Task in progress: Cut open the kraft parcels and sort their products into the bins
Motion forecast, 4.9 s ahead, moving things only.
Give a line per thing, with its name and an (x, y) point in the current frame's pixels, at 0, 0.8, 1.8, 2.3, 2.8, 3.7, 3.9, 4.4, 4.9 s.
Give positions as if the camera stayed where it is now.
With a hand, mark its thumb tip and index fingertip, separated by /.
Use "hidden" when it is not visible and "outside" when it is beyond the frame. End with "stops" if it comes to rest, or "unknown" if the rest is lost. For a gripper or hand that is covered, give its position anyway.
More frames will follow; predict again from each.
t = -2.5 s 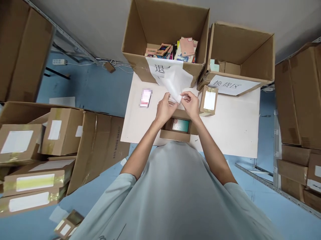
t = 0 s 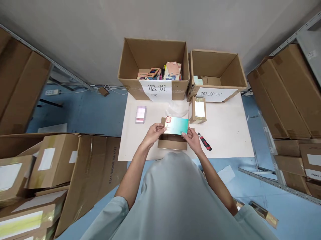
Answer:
small teal book: (177, 126) (173, 123) (185, 129) (181, 126) (183, 118) (180, 120) (179, 120) (175, 126) (174, 71)
left hand: (169, 129)/(164, 127) (163, 137)/(161, 135) (182, 138)/(178, 135) (180, 127)/(175, 115) (185, 123)/(179, 114) (180, 124)/(179, 117) (179, 125)/(177, 118) (176, 133)/(170, 124) (168, 97)/(165, 90)
right hand: (182, 133)/(184, 127) (177, 130)/(179, 130) (196, 131)/(198, 121) (190, 134)/(188, 130) (194, 129)/(190, 126) (201, 129)/(199, 120) (194, 131)/(193, 124) (184, 132)/(180, 130) (179, 99)/(179, 94)

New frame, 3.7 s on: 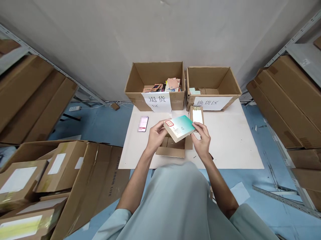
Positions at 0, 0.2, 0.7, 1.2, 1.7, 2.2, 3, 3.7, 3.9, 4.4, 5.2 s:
open kraft box: (172, 146) (172, 146) (172, 146) (172, 146) (172, 146) (172, 146) (172, 146) (172, 146) (170, 143) (172, 143) outside
white foam wrapping sheet: (174, 118) (174, 118) (174, 118) (174, 118) (171, 120) (171, 118) (173, 122) (170, 141) (171, 141) (172, 141) outside
small teal book: (179, 128) (178, 127) (175, 134) (174, 85) stops
left hand: (171, 126)/(171, 121) (171, 128)/(171, 122) (171, 138)/(167, 131) (163, 104)/(160, 98) (166, 119)/(166, 114) (171, 117)/(171, 115) (174, 122)/(172, 119) (163, 143)/(166, 138) (158, 143)/(155, 136) (157, 144)/(156, 144) (212, 231)/(214, 229)
right hand: (193, 132)/(190, 123) (186, 135)/(187, 128) (177, 136)/(175, 135) (174, 107)/(176, 102) (178, 126)/(175, 116) (170, 114)/(170, 115) (175, 125)/(175, 121) (178, 145)/(172, 142) (183, 142)/(180, 135) (189, 149)/(189, 150) outside

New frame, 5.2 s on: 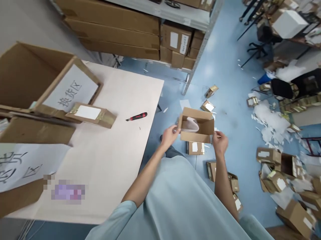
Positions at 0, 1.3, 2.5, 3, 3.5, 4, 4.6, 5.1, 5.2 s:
taped kraft parcel with white labels: (91, 115) (91, 115) (116, 146) (120, 149) (118, 149) (119, 152) (114, 153) (119, 153) (118, 153)
left hand: (179, 131)/(180, 130) (102, 137)/(104, 135) (102, 163)/(104, 161) (123, 165)/(114, 168) (114, 165)/(114, 164) (116, 167)/(116, 167) (110, 170)/(110, 170) stops
right hand: (214, 132)/(213, 133) (99, 120)/(108, 123) (119, 133)/(124, 134) (131, 136)/(129, 134) (124, 139)/(123, 138) (123, 136)/(128, 138) (119, 141)/(123, 139) (116, 140)/(122, 139) (116, 140)/(122, 138)

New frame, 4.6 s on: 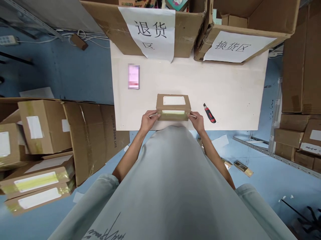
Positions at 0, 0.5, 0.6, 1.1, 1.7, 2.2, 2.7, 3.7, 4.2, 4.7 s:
taped kraft parcel with white labels: (173, 107) (172, 111) (173, 110) (179, 110) (177, 112) (160, 110) (172, 114) (168, 107) stops
red and black utility knife: (210, 113) (210, 113) (210, 113) (210, 113) (210, 113) (210, 113) (210, 113) (210, 113) (203, 111) (188, 105)
left hand: (161, 115)/(159, 111) (159, 110)/(158, 110) (159, 111)/(158, 109) (169, 116)/(169, 111) (163, 113)/(162, 111) (143, 113)/(142, 112) (157, 118)/(157, 116) (152, 113)/(153, 111) (155, 110)/(154, 107) (154, 110)/(155, 109)
right hand: (187, 114)/(187, 112) (187, 110)/(187, 110) (187, 111)/(187, 110) (195, 112)/(195, 112) (191, 112)/(191, 113) (158, 114)/(160, 113) (187, 116)/(188, 118) (194, 108)/(194, 108) (202, 114)/(204, 112) (187, 104)/(186, 106)

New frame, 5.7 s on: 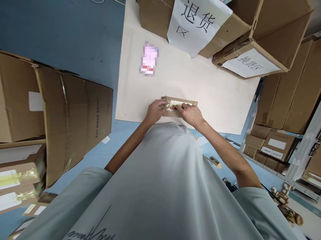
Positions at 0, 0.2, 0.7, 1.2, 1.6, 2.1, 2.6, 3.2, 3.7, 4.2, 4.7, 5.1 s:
taped kraft parcel with white labels: (179, 107) (179, 106) (180, 107) (181, 107) (181, 107) (181, 107) (180, 106) (188, 112) stops
red and black utility knife: (178, 107) (177, 107) (186, 109) (190, 111) (179, 109) (181, 108) (190, 109) (215, 118) (207, 116) (216, 118) (214, 119) (214, 121)
left hand: (165, 109)/(168, 104) (165, 109)/(168, 103) (165, 108)/(167, 103) (167, 108)/(168, 103) (166, 109)/(168, 103) (167, 109)/(167, 103) (165, 108)/(166, 102) (175, 111)/(175, 106) (177, 108)/(172, 106) (177, 107)/(172, 106) (176, 107)/(171, 106) (193, 124)/(197, 105)
right hand: (182, 110)/(177, 108) (183, 110)/(176, 107) (190, 111)/(185, 109) (193, 114)/(188, 112) (183, 111)/(177, 109) (183, 110)/(178, 108) (184, 116)/(182, 112) (210, 119)/(204, 119) (204, 118)/(197, 115) (212, 120)/(206, 118) (211, 121)/(204, 116) (211, 118)/(204, 117)

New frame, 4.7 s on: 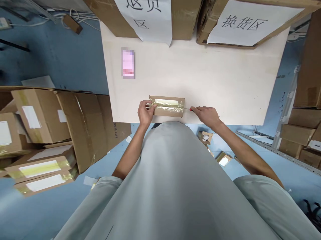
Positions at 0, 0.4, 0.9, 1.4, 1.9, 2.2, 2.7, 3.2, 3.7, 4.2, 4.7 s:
taped kraft parcel with white labels: (167, 106) (166, 106) (180, 101) (166, 103) (166, 103) (165, 103) (166, 103) (167, 103) stops
red and black utility knife: (198, 110) (199, 113) (200, 110) (182, 109) (159, 112) (157, 113) (162, 116) (165, 118) (187, 108) (184, 104) (182, 102)
left hand: (155, 103)/(151, 103) (179, 119)/(178, 97) (175, 114)/(169, 84) (158, 105)/(156, 92) (156, 98)/(155, 97) (156, 98)/(155, 97) (155, 98)/(157, 97) (155, 98)/(156, 96) (175, 104)/(178, 99) (178, 105)/(178, 100) (178, 103)/(179, 101)
right hand: (200, 113)/(192, 108) (199, 109)/(195, 110) (199, 107)/(195, 106) (180, 111)/(180, 105) (158, 116)/(158, 109) (156, 117)/(159, 110) unknown

